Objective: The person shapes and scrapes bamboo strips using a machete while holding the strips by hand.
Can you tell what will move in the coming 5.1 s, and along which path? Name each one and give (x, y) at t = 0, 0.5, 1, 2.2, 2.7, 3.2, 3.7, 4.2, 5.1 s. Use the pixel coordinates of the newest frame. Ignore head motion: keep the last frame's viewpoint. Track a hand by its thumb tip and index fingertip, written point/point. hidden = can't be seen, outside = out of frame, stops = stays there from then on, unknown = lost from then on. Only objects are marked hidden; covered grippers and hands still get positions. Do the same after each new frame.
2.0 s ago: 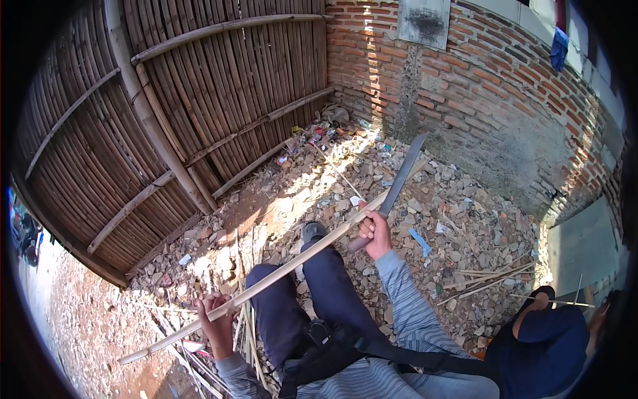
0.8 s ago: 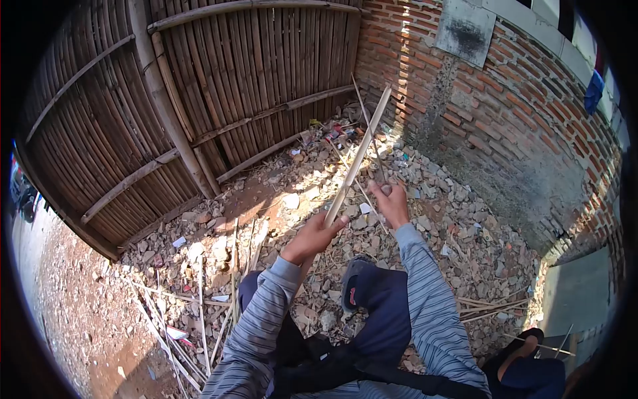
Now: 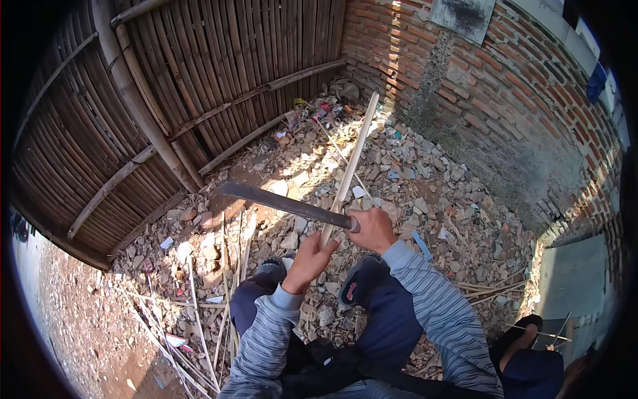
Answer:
long steel machete: (294, 206) (292, 203) (299, 217) (299, 218) (341, 159) (335, 175) (318, 196) (319, 203) (327, 214)
long pale bamboo strip: (346, 184) (340, 180) (351, 189) (346, 193) (354, 197) (355, 203) (344, 191) (344, 190) (355, 203)
left hand: (337, 238)/(331, 245) (335, 241)/(326, 248) (342, 243)/(335, 248) (328, 246)/(322, 243) (335, 253)/(329, 252) (337, 248)/(340, 260) (327, 247)/(327, 258) (325, 249)/(325, 259) (330, 262)/(329, 277)
right hand: (348, 225)/(353, 221) (346, 226)/(348, 220) (355, 233)/(358, 226) (354, 236)/(358, 231) (369, 206)/(376, 201) (363, 217)/(372, 208) (354, 223)/(364, 219) (359, 220)/(369, 216) (365, 229)/(374, 222)

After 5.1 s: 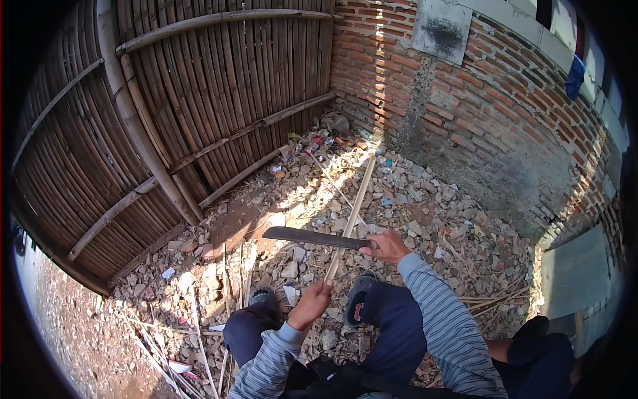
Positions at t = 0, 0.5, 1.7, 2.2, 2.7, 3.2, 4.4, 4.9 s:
long steel machete: (324, 239) (322, 244) (317, 223) (286, 246) (287, 250) (283, 249) (291, 248) (287, 253)
long pale bamboo strip: (349, 227) (346, 253) (348, 223) (332, 224) (335, 225) (328, 222) stops
left hand: (330, 282)/(329, 296) (327, 301)/(326, 316) (340, 267)/(329, 274) (325, 270)/(324, 284) (326, 269)/(327, 286) (320, 268)/(319, 279) stops
right hand: (360, 250)/(368, 244) (359, 253)/(365, 247) (356, 249)/(361, 244) (334, 261)/(339, 259) (337, 261)/(341, 260) (332, 264)/(334, 261) (339, 255)/(344, 253) (339, 258)/(342, 254)

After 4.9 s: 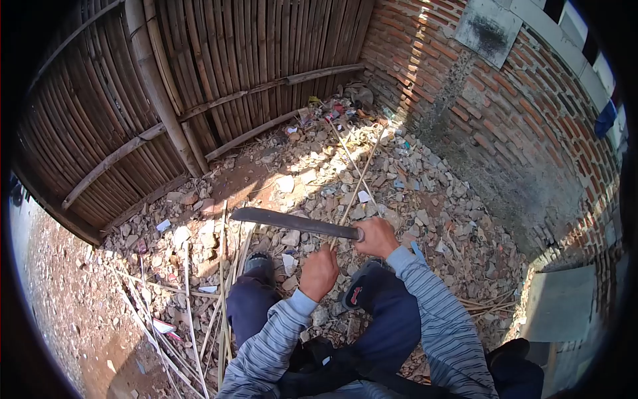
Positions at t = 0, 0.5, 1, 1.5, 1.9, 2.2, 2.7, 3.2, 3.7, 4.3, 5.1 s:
long steel machete: (301, 223) (302, 219) (315, 208) (342, 173) (363, 166) (363, 167) (362, 166) (362, 165) (363, 166) (345, 176) (299, 219)
long pale bamboo strip: (352, 200) (348, 198) (360, 207) (360, 206) (363, 209) (364, 204) (364, 203) (365, 204) (364, 204) (359, 196) (348, 192)
left hand: (335, 250)/(329, 254) (330, 250)/(323, 256) (337, 257)/(329, 259) (340, 260)/(332, 263) (348, 255)/(337, 267) (345, 250)/(339, 266) (345, 249)/(338, 267) (347, 251)/(340, 267) (347, 251)/(340, 266) (337, 246)/(338, 265) (334, 241)/(333, 249)
right hand: (356, 238)/(360, 235) (355, 241)/(360, 240) (366, 233)/(369, 230) (372, 215)/(376, 213) (380, 213)/(386, 210) (378, 213)/(386, 202) (378, 209)/(386, 204) (378, 209)/(385, 204) (380, 209)/(385, 190) (374, 218)/(374, 195) (348, 244)/(347, 221)

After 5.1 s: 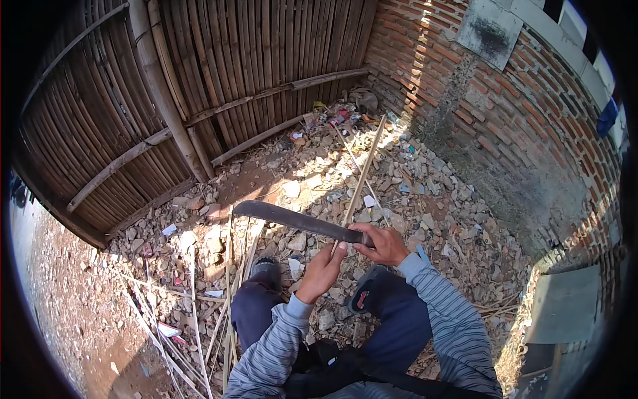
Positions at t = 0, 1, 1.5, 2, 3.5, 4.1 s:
long steel machete: (307, 223) (331, 216) (329, 211) (296, 227) (304, 215) (353, 181)
long pale bamboo strip: (355, 197) (343, 191) (346, 194) (348, 194) (351, 200) (363, 214)
left hand: (341, 245)/(340, 253) (344, 252)/(334, 256) (339, 247)/(332, 252) (345, 253)/(338, 257) (346, 253)/(335, 264) (348, 256)/(343, 266)
right hand: (355, 248)/(354, 226) (374, 240)/(379, 233) (370, 241)/(378, 234) (348, 250)/(352, 246) (355, 237)/(359, 235) (380, 226)/(387, 225)

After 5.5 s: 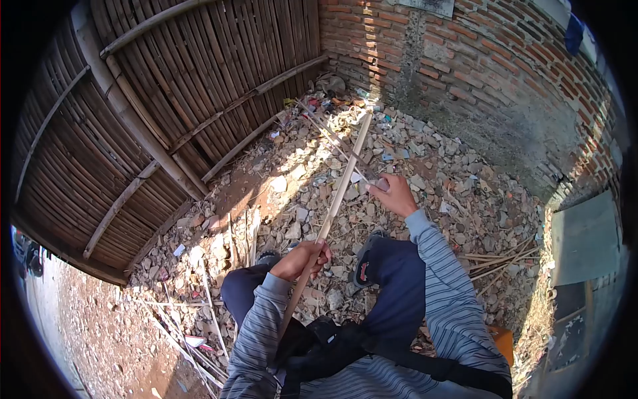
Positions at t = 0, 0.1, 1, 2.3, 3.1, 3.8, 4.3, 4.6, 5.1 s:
long steel machete: (341, 151) (359, 133) (409, 125) (296, 200) (300, 206) (302, 205) (303, 203) (307, 204) (299, 205)
long pale bamboo strip: (335, 206) (339, 202) (345, 229) (315, 228) (315, 248) (316, 255) (319, 254) (323, 261) (327, 262)
left hand: (322, 239)/(328, 257) (323, 241)/(329, 262) (322, 292)/(328, 291) (325, 246)/(312, 238) (322, 259)/(317, 267) (326, 289)/(319, 288) (314, 305)/(306, 296) (320, 305)/(312, 313) (316, 315)/(321, 316)
right hand: (368, 188)/(379, 186) (375, 182)/(383, 185) (380, 166)/(393, 171) (330, 211)/(349, 204) (333, 215)/(353, 208) (337, 214)/(357, 208) (338, 213)/(359, 208) (339, 215)/(362, 210) (341, 224)/(361, 222)

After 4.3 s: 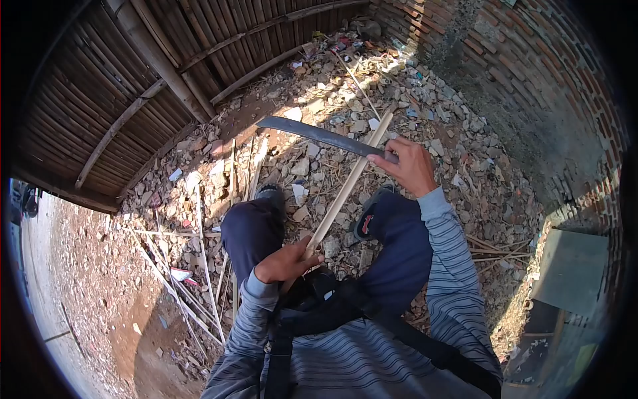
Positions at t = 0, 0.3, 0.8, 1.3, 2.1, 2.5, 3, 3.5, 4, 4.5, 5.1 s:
long steel machete: (333, 140) (337, 141) (331, 140) (348, 190) (333, 276) (319, 281) (359, 260) (397, 264) (439, 186) (451, 125) (462, 129)
long pale bamboo strip: (339, 201) (343, 210) (348, 213) (375, 220) (361, 242) (349, 258) (349, 256) (388, 241) (366, 164) (412, 160) (407, 142)
left hand: (322, 258)/(313, 246) (330, 260)/(317, 266) (323, 270)/(327, 271) (321, 290)/(332, 290) (305, 325)/(317, 314) (311, 347)/(311, 329) (292, 342)/(292, 312) (324, 327)/(329, 300) (317, 260)/(308, 246) (362, 223)/(346, 208) (334, 222)/(341, 233)
right hand: (372, 159)/(395, 159) (373, 162)/(397, 162) (377, 173)/(397, 176) (392, 286)/(407, 283) (359, 329)/(361, 322) (355, 329)/(366, 324) (355, 333)/(368, 329) (388, 328)/(407, 325) (396, 256)/(411, 259) (380, 194)/(398, 202) (400, 167)/(418, 180)

